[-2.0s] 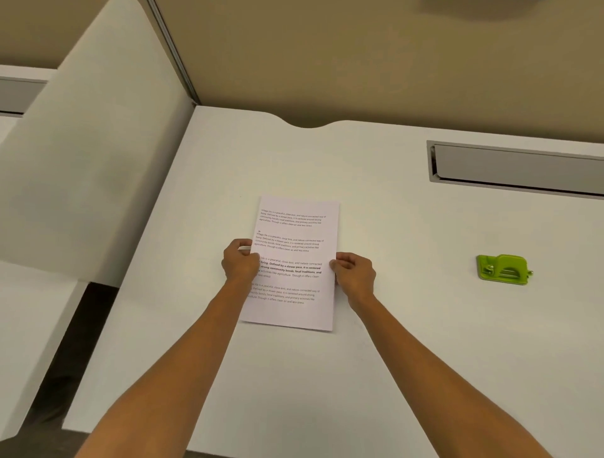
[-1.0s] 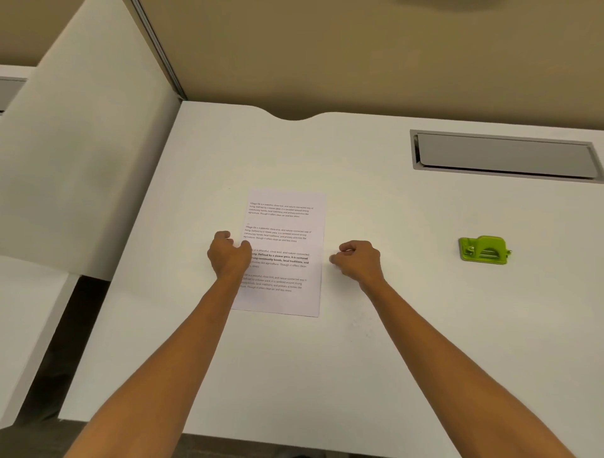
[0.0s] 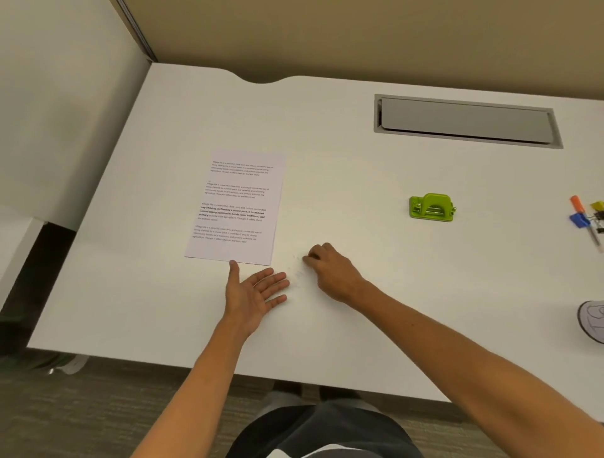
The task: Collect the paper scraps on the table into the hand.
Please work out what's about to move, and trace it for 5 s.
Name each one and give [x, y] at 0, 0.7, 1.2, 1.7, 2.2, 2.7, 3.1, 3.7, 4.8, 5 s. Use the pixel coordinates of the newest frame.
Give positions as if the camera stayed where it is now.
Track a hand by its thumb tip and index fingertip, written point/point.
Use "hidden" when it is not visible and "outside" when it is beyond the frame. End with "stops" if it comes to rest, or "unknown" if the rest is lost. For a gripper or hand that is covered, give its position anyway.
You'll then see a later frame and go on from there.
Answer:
bunch of small white paper scraps: [299, 264] hidden hidden hidden [324, 271] [324, 275] [324, 273] hidden [285, 304] [287, 302]
left hand: [236, 260]/[275, 273] [211, 289]/[268, 285] [216, 291]/[270, 286] [221, 288]/[272, 285] [221, 288]/[272, 285] [220, 289]/[272, 285] [221, 288]/[273, 285] [226, 280]/[277, 278] [253, 262]/[316, 262] [254, 263]/[316, 261]
right hand: [323, 267]/[309, 255] [300, 280]/[302, 278] [322, 267]/[324, 268] [325, 270]/[319, 267] [352, 256]/[338, 246] [357, 279]/[358, 257] [329, 283]/[327, 266] [335, 294]/[323, 287] [296, 292]/[281, 284] [289, 300]/[283, 296]

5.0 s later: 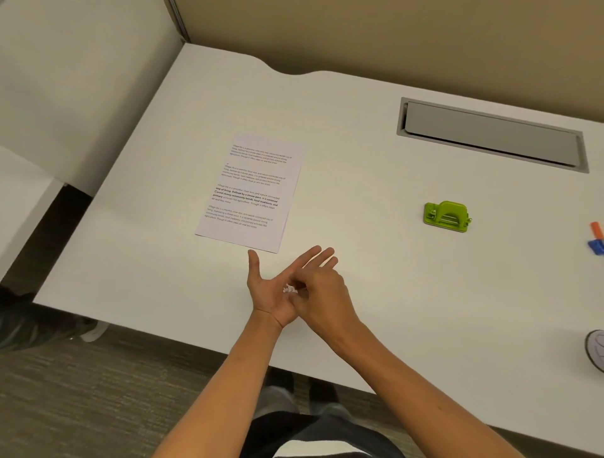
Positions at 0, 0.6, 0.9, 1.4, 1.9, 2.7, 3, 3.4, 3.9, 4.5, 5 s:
bunch of small white paper scraps: [291, 290] [270, 291] [259, 289] [253, 291] [250, 292] [261, 286] [277, 278] [281, 275] [264, 279] [259, 283] [263, 285]
left hand: [263, 246]/[325, 253] [240, 252]/[298, 252] [228, 253]/[287, 251] [221, 254]/[282, 253] [218, 255]/[277, 253] [230, 247]/[289, 248] [248, 234]/[310, 242] [254, 229]/[312, 238] [236, 241]/[279, 236] [227, 246]/[282, 239] [232, 247]/[288, 241]
right hand: [294, 287]/[289, 282] [369, 258]/[355, 245] [335, 286]/[324, 274] [345, 289]/[340, 280] [338, 285]/[336, 272] [329, 268]/[331, 258] [299, 255]/[303, 246] [306, 248]/[310, 239] [329, 288]/[331, 285] [313, 283]/[311, 272] [311, 274]/[311, 274]

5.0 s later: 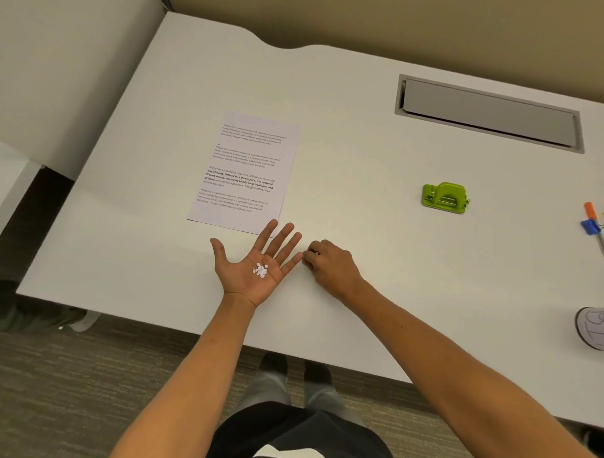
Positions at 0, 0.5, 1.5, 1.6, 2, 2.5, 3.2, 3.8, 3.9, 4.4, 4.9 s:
bunch of small white paper scraps: [261, 270] [264, 269] [253, 271] [254, 273] [262, 268] [267, 250] [287, 253] [283, 256] [277, 256] [256, 256] [255, 262]
left hand: [227, 231]/[285, 225] [233, 226]/[293, 228] [234, 230]/[281, 231] [234, 229]/[281, 231] [240, 226]/[293, 228] [231, 206]/[300, 204] [253, 205]/[322, 208] [261, 205]/[321, 209] [268, 208]/[315, 209] [267, 234]/[284, 208] [243, 227]/[288, 214]
right hand: [309, 258]/[309, 259] [321, 247]/[318, 253] [308, 263]/[311, 252] [308, 258]/[308, 252] [316, 253]/[317, 256] [336, 240]/[331, 244] [298, 240]/[287, 232] [365, 238]/[362, 234] [351, 259]/[351, 256] [316, 260]/[314, 257] [309, 258]/[314, 249]

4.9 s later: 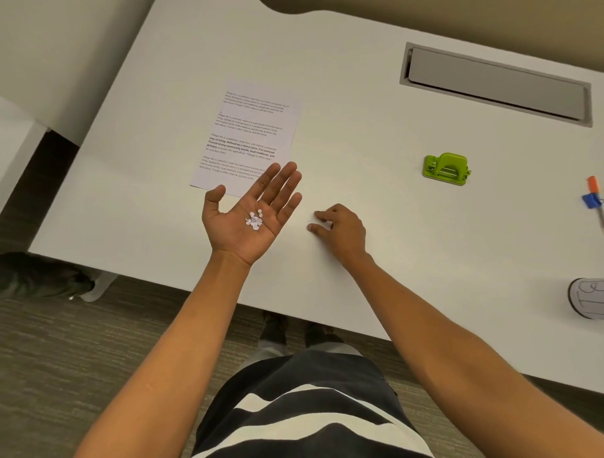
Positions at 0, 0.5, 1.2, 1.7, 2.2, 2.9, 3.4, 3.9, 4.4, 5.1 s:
bunch of small white paper scraps: [255, 220] [253, 217] [259, 214] [271, 206] [256, 201] [228, 198] [225, 201] [230, 204] [227, 201] [235, 193]
left hand: [243, 183]/[288, 176] [242, 182]/[285, 175] [225, 169]/[291, 166] [228, 156]/[306, 156] [209, 153]/[290, 148] [178, 154]/[259, 146] [177, 158]/[258, 150] [181, 158]/[264, 153] [179, 155]/[263, 151] [191, 144]/[274, 146]
right hand: [309, 224]/[314, 217] [317, 219]/[318, 229] [329, 182]/[329, 204] [274, 187]/[263, 187] [292, 155]/[286, 149] [341, 252]/[354, 253] [308, 216]/[331, 222] [280, 253]/[275, 228] [295, 246]/[305, 215] [288, 243]/[296, 213]

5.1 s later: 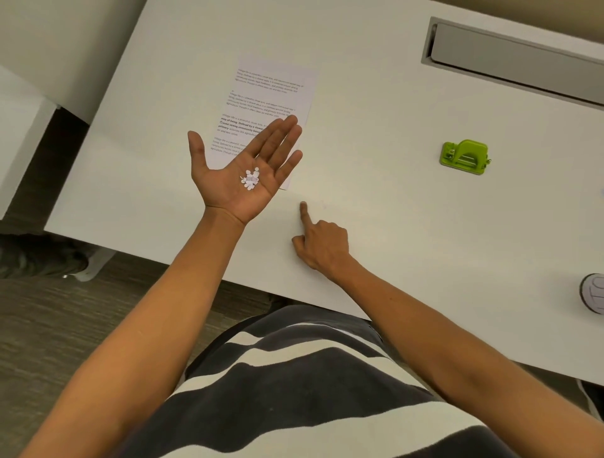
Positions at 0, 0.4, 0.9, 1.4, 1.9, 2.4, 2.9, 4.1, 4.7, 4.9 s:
bunch of small white paper scraps: [250, 178] [265, 171] [267, 182] [262, 191] [266, 190] [290, 191] [308, 186] [270, 177] [277, 175] [278, 177]
left hand: [206, 127]/[290, 130] [225, 118]/[308, 124] [231, 129]/[310, 136] [226, 142]/[304, 148] [231, 138]/[308, 147] [261, 135]/[332, 152] [283, 125]/[356, 149] [235, 126]/[309, 133] [243, 122]/[317, 131] [245, 124]/[318, 135]
right hand: [299, 229]/[308, 199] [326, 231]/[334, 208] [328, 206]/[328, 204] [320, 208]/[320, 200] [328, 196]/[329, 201] [341, 158]/[334, 165] [327, 181]/[314, 176] [329, 206]/[333, 199] [333, 195]/[335, 202] [332, 192]/[337, 198]

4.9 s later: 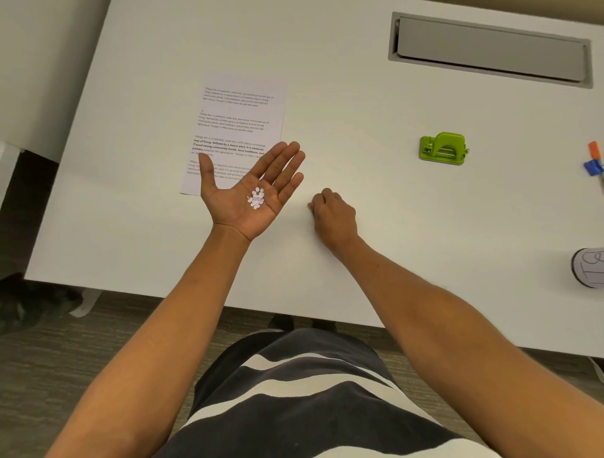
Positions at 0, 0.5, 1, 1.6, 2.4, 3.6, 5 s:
bunch of small white paper scraps: [257, 198] [273, 204] [275, 195] [256, 197] [265, 193] [315, 188] [348, 159]
left hand: [215, 150]/[291, 151] [232, 156]/[305, 157] [235, 147]/[311, 148] [213, 149]/[289, 148] [224, 145]/[299, 146] [277, 130]/[363, 147] [333, 105]/[395, 108]
right hand: [316, 202]/[322, 206] [311, 164]/[305, 178] [337, 149]/[335, 142] [321, 209]/[315, 203] [328, 202]/[325, 204] [327, 172]/[317, 169] [544, 116]/[506, 124]

